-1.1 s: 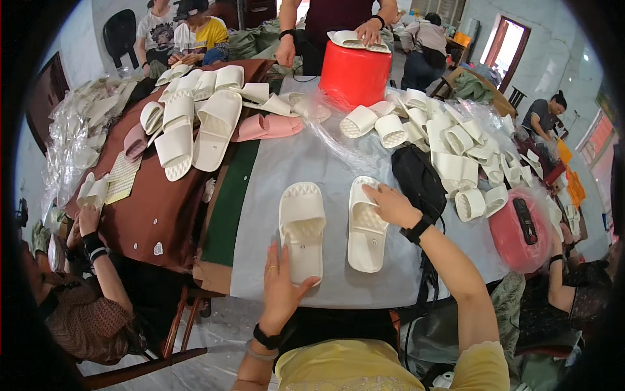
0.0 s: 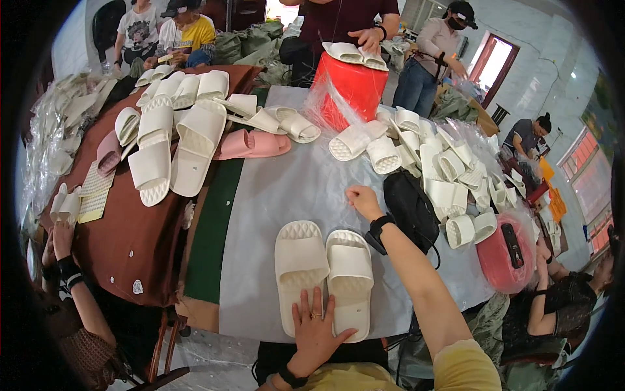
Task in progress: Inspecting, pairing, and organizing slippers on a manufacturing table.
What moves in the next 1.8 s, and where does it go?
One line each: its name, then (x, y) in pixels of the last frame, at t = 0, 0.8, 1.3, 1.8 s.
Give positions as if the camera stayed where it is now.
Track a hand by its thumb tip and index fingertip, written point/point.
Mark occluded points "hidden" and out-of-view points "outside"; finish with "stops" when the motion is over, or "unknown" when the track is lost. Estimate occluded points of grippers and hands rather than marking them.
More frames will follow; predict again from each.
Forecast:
left hand: (356, 331)/(332, 300) (356, 329)/(353, 318) (261, 304)/(274, 302) (298, 285)/(303, 281)
right hand: (343, 199)/(346, 192) (383, 355)/(382, 353) (405, 363)/(400, 364) (448, 261)/(442, 268)

